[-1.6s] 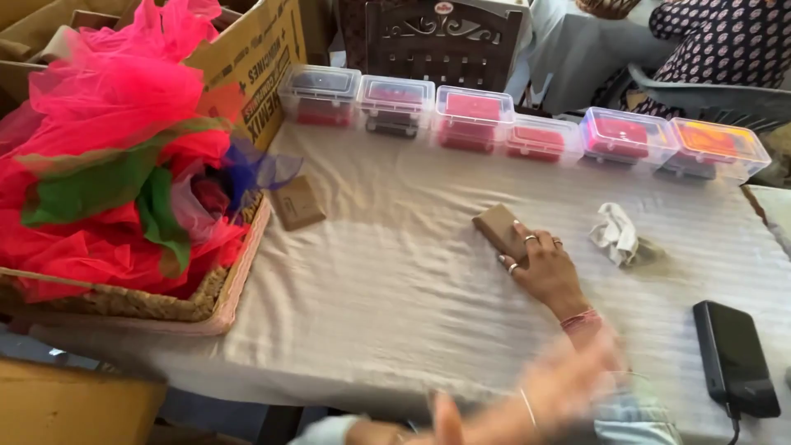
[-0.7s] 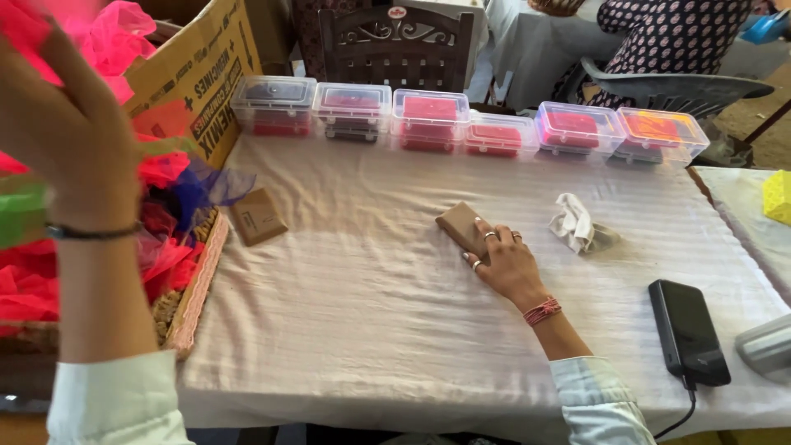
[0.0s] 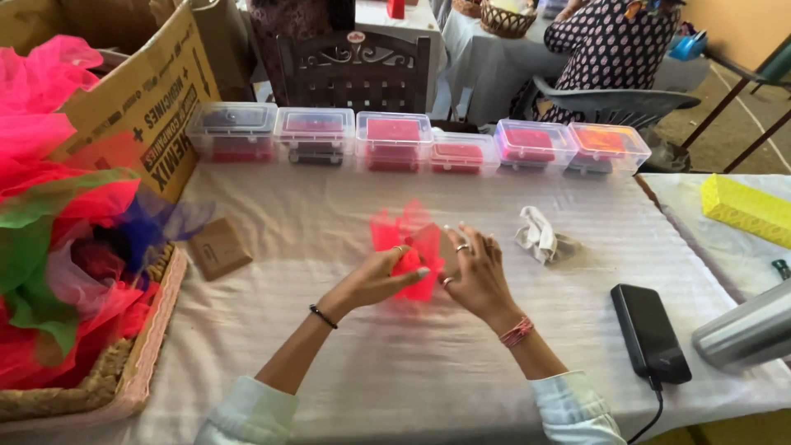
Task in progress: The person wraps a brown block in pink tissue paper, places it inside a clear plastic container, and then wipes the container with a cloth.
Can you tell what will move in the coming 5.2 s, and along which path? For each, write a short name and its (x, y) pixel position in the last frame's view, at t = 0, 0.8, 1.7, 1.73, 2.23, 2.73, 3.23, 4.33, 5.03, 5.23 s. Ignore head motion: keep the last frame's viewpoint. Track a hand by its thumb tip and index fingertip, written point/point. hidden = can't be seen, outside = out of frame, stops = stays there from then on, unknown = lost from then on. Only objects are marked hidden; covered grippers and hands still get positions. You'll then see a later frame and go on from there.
pink sheer wrapping sheet: (405, 251) (404, 274) (404, 275) (405, 276) (398, 279) (374, 269) (390, 263) (395, 266) (375, 265) (377, 271)
left hand: (421, 260)/(421, 251) outside (405, 287)/(406, 248) (402, 287)/(405, 249) (376, 257)/(380, 233) (232, 177)/(461, 123) (437, 317)/(426, 279) (336, 238)/(319, 215) (416, 317)/(414, 305) (429, 350)/(422, 337)
right hand: (437, 274)/(449, 231) (459, 261)/(456, 243) (438, 275)/(445, 264) (440, 274)/(446, 263) (459, 261)/(464, 257) (458, 253)/(462, 251) (450, 259)/(458, 245) (465, 241)/(464, 241) (467, 249)/(456, 234) (436, 260)/(448, 236)

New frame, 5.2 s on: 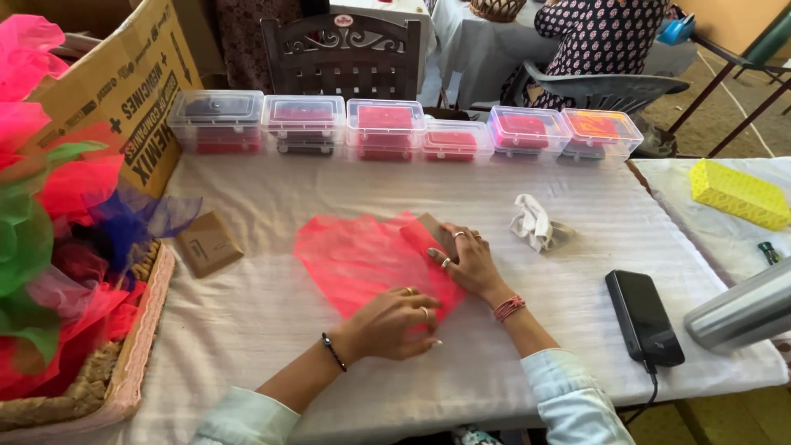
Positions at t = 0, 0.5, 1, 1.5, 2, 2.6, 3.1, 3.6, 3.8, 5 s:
small brown cardboard block: (436, 240) (433, 240) (430, 239) (432, 239) (467, 216) (436, 238) (494, 211) (494, 229) (504, 232) (504, 232)
pink sheer wrapping sheet: (377, 263) (382, 270) (378, 269) (389, 271) (400, 284) (398, 277) (408, 256) (407, 254) (406, 255) (390, 242)
left hand: (433, 340)/(425, 328) (444, 362)/(445, 349) (434, 327)/(428, 295) (440, 340)/(447, 316) (398, 268)/(392, 249) (339, 246)/(335, 224) (359, 238)/(328, 232) (362, 255)/(347, 257) (374, 250)/(344, 249) (390, 267)/(397, 250)
right hand: (435, 250)/(447, 225) (427, 254)/(443, 225) (432, 257)/(446, 223) (427, 261)/(445, 221) (473, 229)/(462, 214) (446, 254)/(436, 240) (489, 223)/(498, 212) (463, 235)/(486, 230) (463, 257)/(471, 251) (435, 257)/(430, 250)

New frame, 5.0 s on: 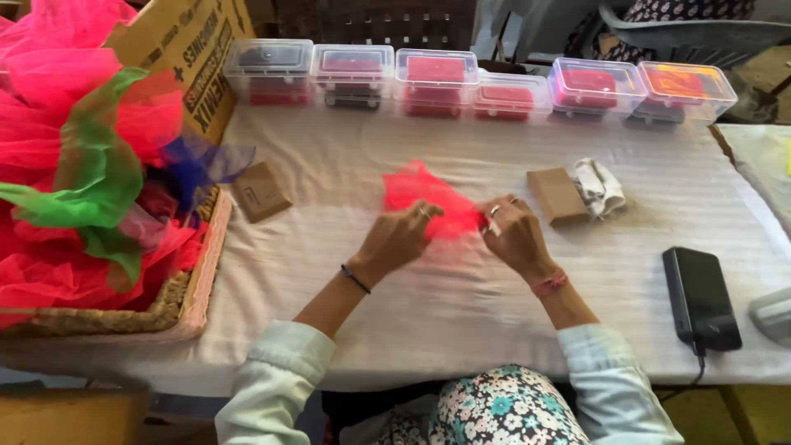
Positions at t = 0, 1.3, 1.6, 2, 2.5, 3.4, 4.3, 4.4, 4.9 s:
small brown cardboard block: (557, 197) (557, 197) (557, 197) (557, 197) (557, 197) (543, 192) (517, 184) (479, 211) (440, 249)
pink sheer wrapping sheet: (429, 203) (440, 243) (443, 241) (440, 241) (446, 245) (444, 243) (438, 245) stops
left hand: (428, 229)/(435, 211) (391, 310)/(401, 280) (447, 253)/(444, 217) (450, 268)/(429, 201) (450, 270)/(424, 190) (449, 270)/(428, 194) (445, 262)/(423, 191) (442, 246)/(415, 186) (419, 210)/(404, 175)
right hand: (474, 221)/(470, 214) (496, 306)/(485, 281) (467, 246)/(459, 223) (501, 212)/(499, 200) (469, 235)/(482, 191) (528, 209)/(557, 186) (527, 204)/(543, 176) (489, 231)/(499, 194) (453, 278)/(449, 232)

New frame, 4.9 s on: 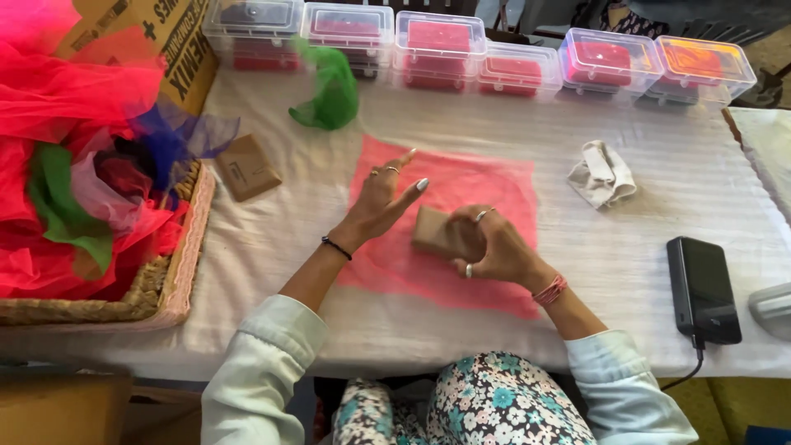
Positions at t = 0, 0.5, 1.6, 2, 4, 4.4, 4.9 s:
green sheer fabric piece: (328, 89) (347, 80) hidden hidden (55, 139) hidden hidden
heap of pink and red sheer fabric: (80, 173) (80, 173) outside outside (9, 201) outside outside
left hand: (425, 188)/(410, 149) (365, 124)/(359, 93) (113, 151)/(95, 141) (130, 156)/(126, 143) unknown

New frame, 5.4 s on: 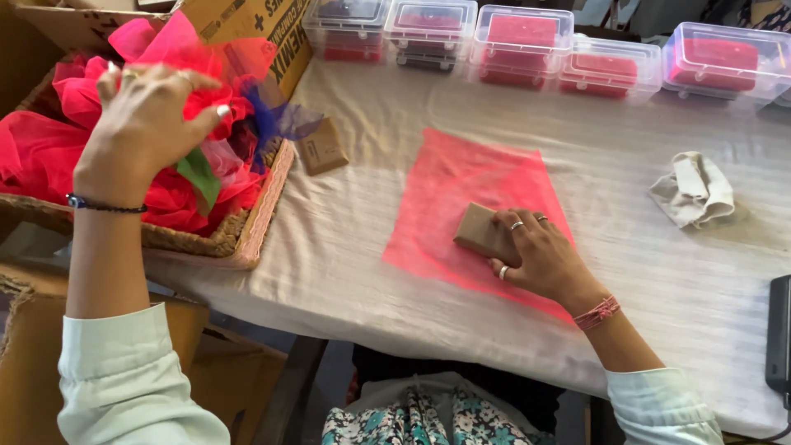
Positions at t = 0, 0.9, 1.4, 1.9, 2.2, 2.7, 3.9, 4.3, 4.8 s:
heap of pink and red sheer fabric: (136, 138) (138, 146) (187, 156) stops
left hand: (224, 124)/(214, 94) (229, 145)/(217, 135) (361, 243)/(416, 223) unknown
right hand: (495, 265)/(498, 217) (498, 267)/(500, 218) (495, 268)/(498, 219) (493, 273)/(495, 223) (491, 270)/(496, 219) (493, 269)/(499, 219) (541, 225)/(553, 204) (499, 268)/(508, 209) (500, 267)/(508, 209)

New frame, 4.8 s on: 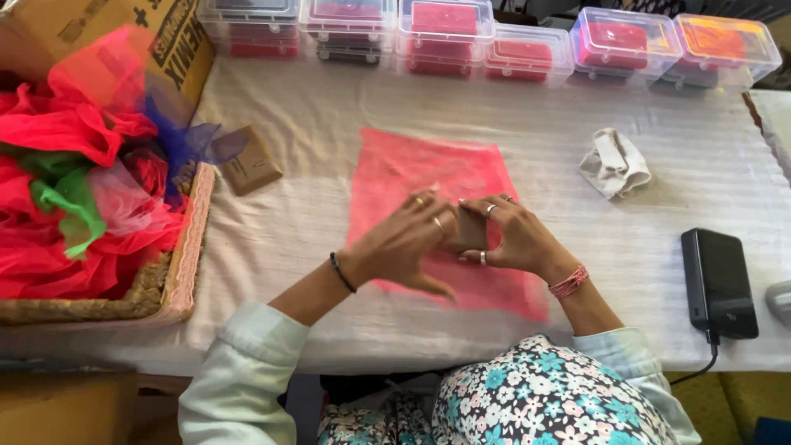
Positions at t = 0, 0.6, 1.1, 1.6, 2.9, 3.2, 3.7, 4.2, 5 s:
pink sheer wrapping sheet: (440, 222) (435, 213) (428, 197) (436, 192) (436, 191) (435, 194) stops
left hand: (454, 290)/(449, 228) (456, 278)/(460, 267) (443, 228)/(435, 217) (424, 205)/(417, 197) (418, 203)/(411, 198) (418, 202)/(411, 199) (417, 200)/(410, 198) (415, 200)/(407, 198) (403, 196)/(396, 189)
right hand: (464, 259)/(463, 201) (465, 257)/(463, 204) (479, 238)/(480, 221) (506, 204)/(492, 198) (492, 193)/(484, 194) (491, 196)/(482, 197) (496, 197)/(490, 197) (492, 200)/(485, 200) (483, 200)/(486, 199)

